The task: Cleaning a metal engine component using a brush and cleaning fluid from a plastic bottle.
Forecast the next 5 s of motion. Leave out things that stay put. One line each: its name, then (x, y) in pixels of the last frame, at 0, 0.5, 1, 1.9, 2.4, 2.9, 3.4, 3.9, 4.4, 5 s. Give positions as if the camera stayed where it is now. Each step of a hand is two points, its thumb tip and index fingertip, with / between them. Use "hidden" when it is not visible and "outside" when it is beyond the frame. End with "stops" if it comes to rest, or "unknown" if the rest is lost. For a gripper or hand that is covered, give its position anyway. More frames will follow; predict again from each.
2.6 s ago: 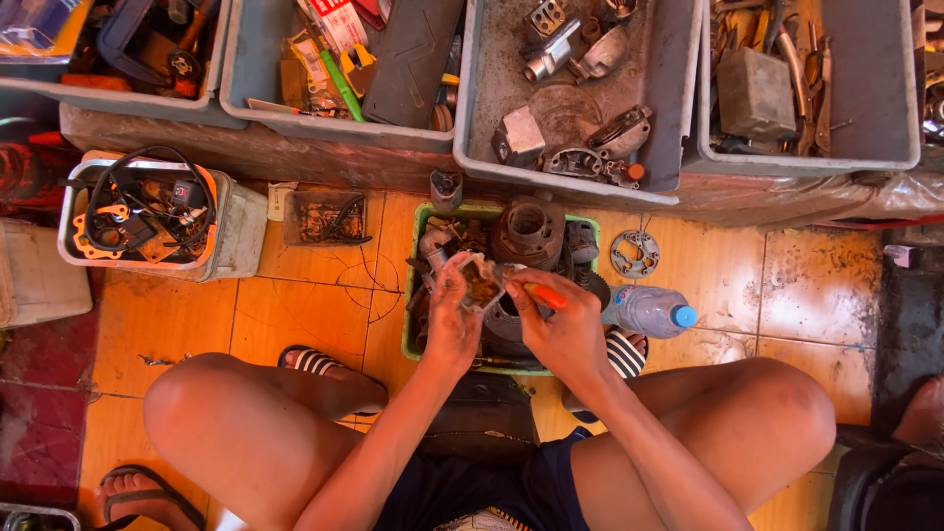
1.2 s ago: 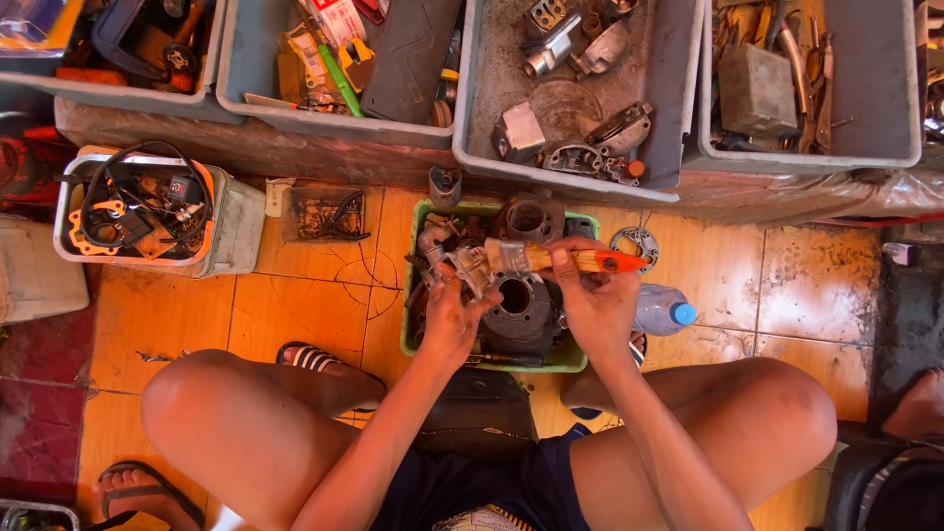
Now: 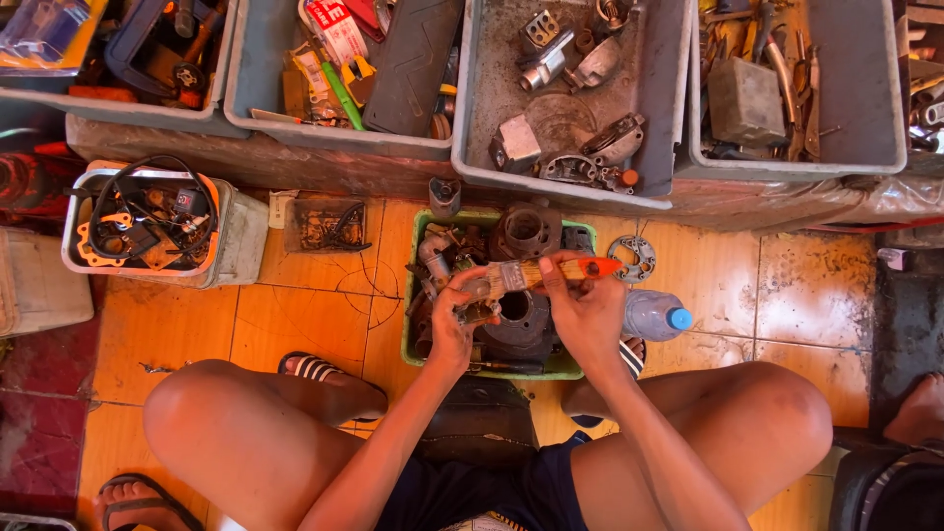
paintbrush with orange-tipped wooden handle: (543, 273) (540, 264) (482, 319) (480, 329) (480, 329) (480, 329) (480, 329) (480, 329) (483, 311) (496, 313)
small square metal carburetor bowl: (476, 301) (462, 291) (464, 308) (530, 247) (566, 97) (549, 103) (546, 95) (538, 109) stops
left hand: (461, 285)/(484, 270) (444, 274)/(461, 260) (451, 293)/(458, 282) (497, 239)/(508, 233) (551, 89)/(551, 91) (533, 109)/(531, 100) (524, 102)/(523, 98) (497, 324)/(493, 294) (477, 330)/(466, 295) (477, 305)/(476, 294)
right hand: (543, 261)/(543, 264) (524, 263)/(524, 258) (456, 401)/(473, 320) (517, 276)/(532, 205) (554, 121)/(576, 64) (547, 135)/(554, 84) (564, 117)/(573, 83) (511, 327)/(504, 290) (498, 348)/(482, 299) (499, 328)/(485, 287)

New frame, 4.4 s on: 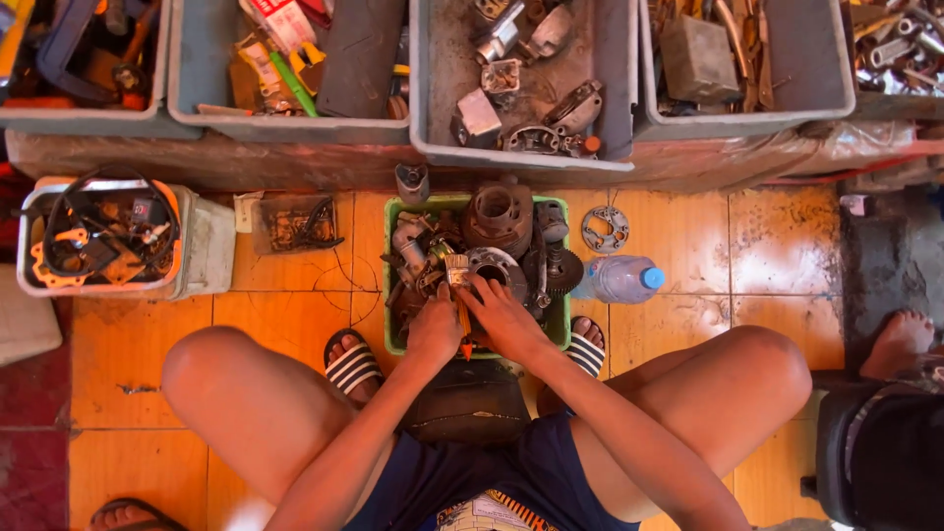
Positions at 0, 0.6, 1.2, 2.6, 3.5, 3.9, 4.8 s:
paintbrush with orange-tipped wooden handle: (462, 299) (475, 300) (474, 270) (437, 292) (525, 270) (553, 281) (548, 280)
metal carburetor body with green ring: (419, 251) (419, 251) (406, 254) (406, 261) (420, 251) (454, 276) (455, 247)
left hand: (456, 319)/(442, 285) (454, 293)/(452, 282) (419, 267)/(393, 264) (424, 260)/(403, 259) (424, 232)/(402, 225) (450, 261)/(464, 262) (451, 236)/(450, 277)
right hand: (479, 334)/(458, 287) (479, 314)/(460, 275) (455, 269)/(450, 248) (422, 287)/(418, 265) (476, 265)/(479, 247) (521, 270)/(517, 259) (511, 271)/(506, 263)

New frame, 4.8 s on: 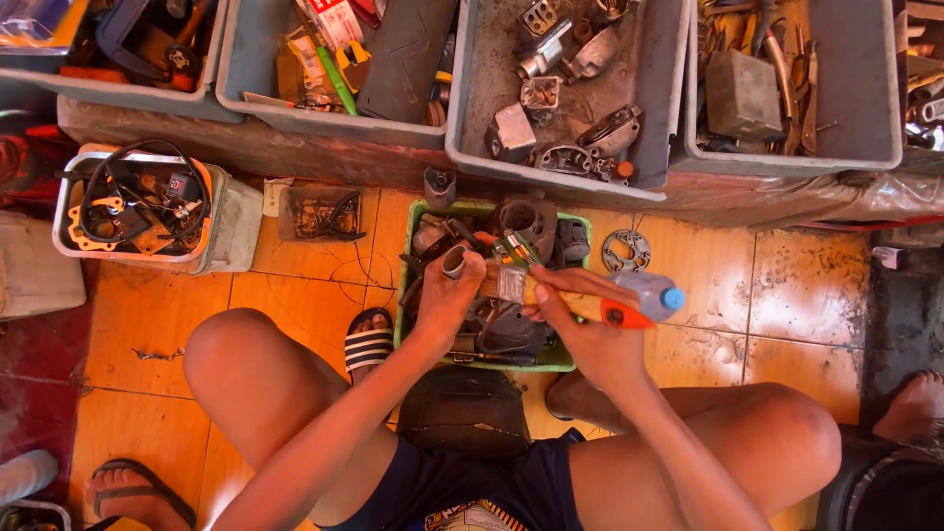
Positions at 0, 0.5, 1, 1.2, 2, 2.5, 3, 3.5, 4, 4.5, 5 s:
paintbrush with orange-tipped wooden handle: (568, 301) (548, 295) (520, 312) (504, 317) (530, 296) (515, 308) (517, 307) (545, 276) (551, 273) (527, 289) (516, 294)
metal carburetor body with green ring: (488, 265) (489, 270) (463, 265) (460, 265) (458, 265) (454, 267) (461, 268) (467, 274) (469, 273) (451, 264) (451, 270)
left hand: (477, 245)/(470, 286) (467, 258)/(460, 293) (460, 240)/(463, 267) (454, 238)/(436, 246) (431, 239)/(421, 254) (424, 221)/(409, 262) (441, 229)/(420, 248) (443, 248)/(429, 257) (452, 229)/(439, 242) (434, 241)/(456, 233) (442, 253)/(454, 241)
right hand: (534, 289)/(531, 281) (511, 285)/(507, 275) (491, 297)/(485, 284) (480, 306)/(476, 288) (509, 278)/(503, 262) (490, 302)/(479, 288) (493, 308)/(488, 299) (519, 263)/(517, 255) (526, 267)/(523, 248) (498, 277)/(498, 266) (488, 287)/(485, 274)

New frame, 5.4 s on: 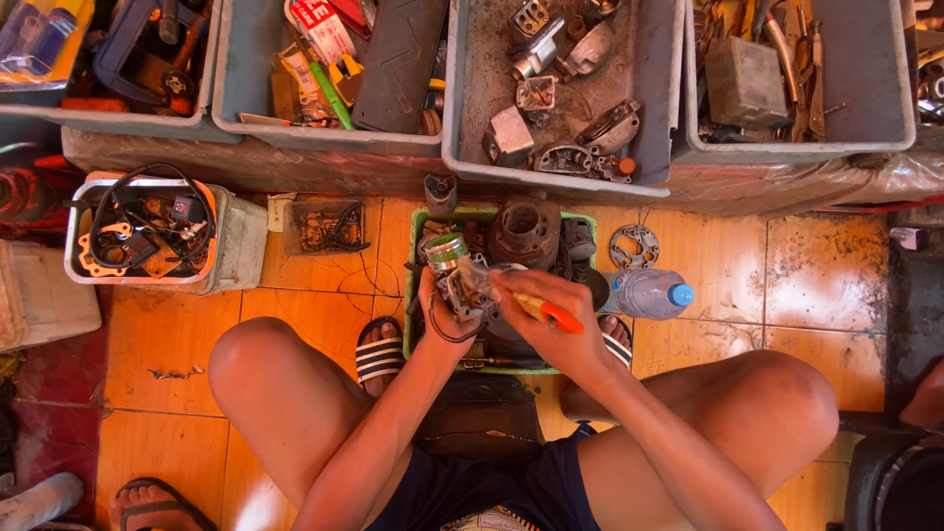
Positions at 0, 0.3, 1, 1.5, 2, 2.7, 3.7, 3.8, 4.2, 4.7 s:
paintbrush with orange-tipped wooden handle: (524, 301) (514, 309) (522, 308) (513, 310) (517, 302) (517, 305) (548, 297) (538, 302) (532, 318) (533, 305)
left hand: (450, 267)/(457, 253) (454, 270)/(460, 257) (461, 266)/(451, 241) (438, 271)/(432, 240) (415, 266)/(430, 262) (404, 263)/(406, 269) (418, 255)/(425, 246) (417, 256)/(424, 249) (417, 254)/(427, 249) (425, 254)/(439, 251)
right hand: (494, 296)/(493, 280) (487, 309)/(478, 298) (486, 302)/(484, 293) (484, 303)/(478, 290) (491, 294)/(488, 278) (482, 299)/(481, 282) (519, 289)/(514, 279) (505, 300)/(503, 290) (500, 315)/(495, 297) (500, 298)/(497, 285)

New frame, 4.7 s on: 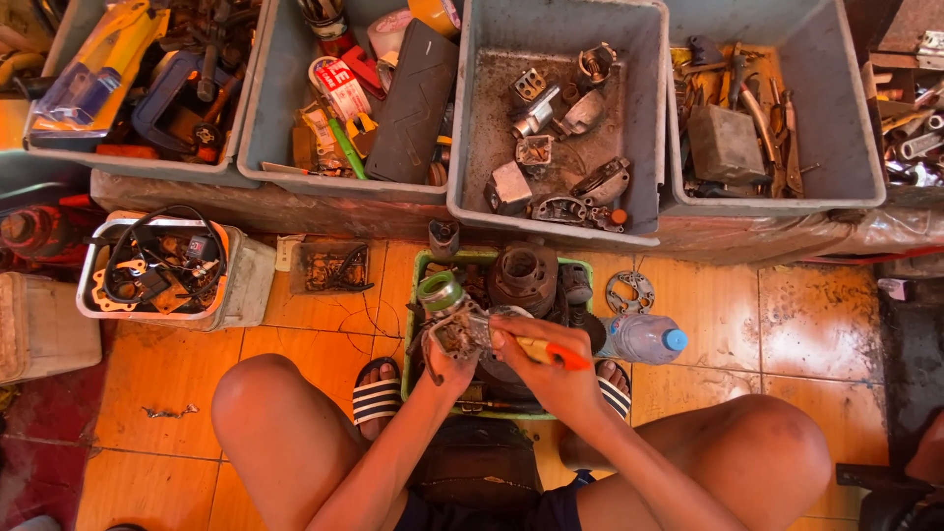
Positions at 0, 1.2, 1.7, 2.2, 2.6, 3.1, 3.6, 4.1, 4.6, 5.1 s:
paintbrush with orange-tipped wooden handle: (528, 345) (540, 339) (540, 348) (533, 335) (529, 333) (552, 307) (551, 317) (555, 321) (556, 313) (553, 321)
metal carburetor body with green ring: (453, 316) (459, 305) (461, 319) (458, 328) (470, 337) (484, 351) (472, 353) (473, 360) (478, 364) (477, 356)
left hand: (425, 296)/(438, 294) (422, 302)/(451, 299) (418, 292)/(463, 286) (457, 317)/(461, 293) (439, 313)/(472, 302) (453, 327)/(471, 329) (447, 320)/(493, 298) (431, 365)/(496, 284) (436, 374)/(513, 285) (434, 382)/(489, 282)
right hand: (496, 338)/(494, 325) (504, 333)/(505, 311) (502, 346)/(496, 327) (514, 335)/(509, 323) (505, 323)/(503, 311) (528, 295)/(516, 293) (527, 309)/(520, 303) (532, 315)/(523, 308) (535, 305)/(526, 301) (528, 318)/(527, 313)

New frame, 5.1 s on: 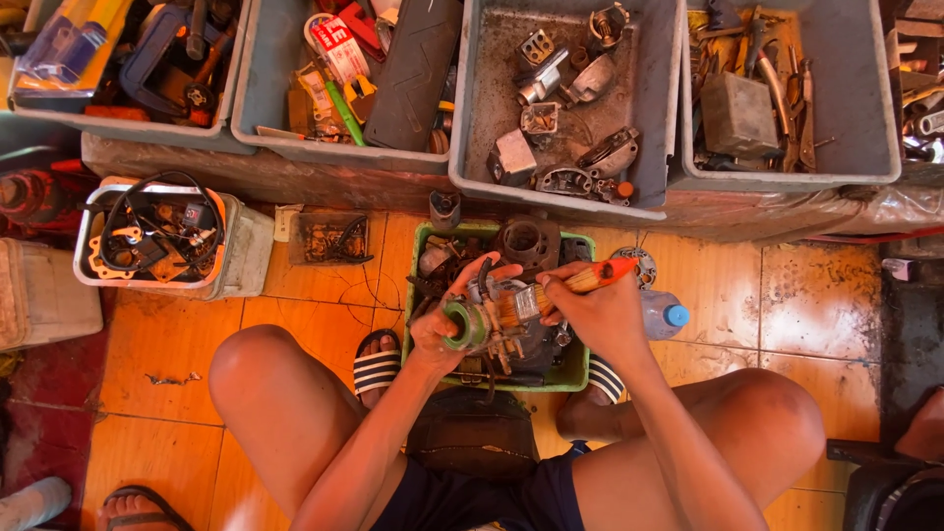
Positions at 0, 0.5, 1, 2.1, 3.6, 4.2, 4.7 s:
paintbrush with orange-tipped wooden handle: (561, 291) (574, 281) (552, 296) (539, 311) (608, 349) (576, 318) (607, 316)
metal carburetor body with green ring: (484, 324) (486, 315) (468, 295) (456, 287) (478, 351) (471, 335) (486, 343)
left hand: (440, 349)/(496, 250) (453, 326)/(486, 261) (458, 322)/(464, 269) (415, 277)/(449, 253) (404, 322)/(484, 287) (483, 363)/(434, 300) (485, 376)/(493, 299)
right hand: (536, 287)/(534, 282) (542, 275)/(543, 270) (524, 284)/(524, 270) (518, 303)/(518, 297) (588, 330)/(577, 321) (551, 305)/(539, 295) (574, 295)/(569, 295)

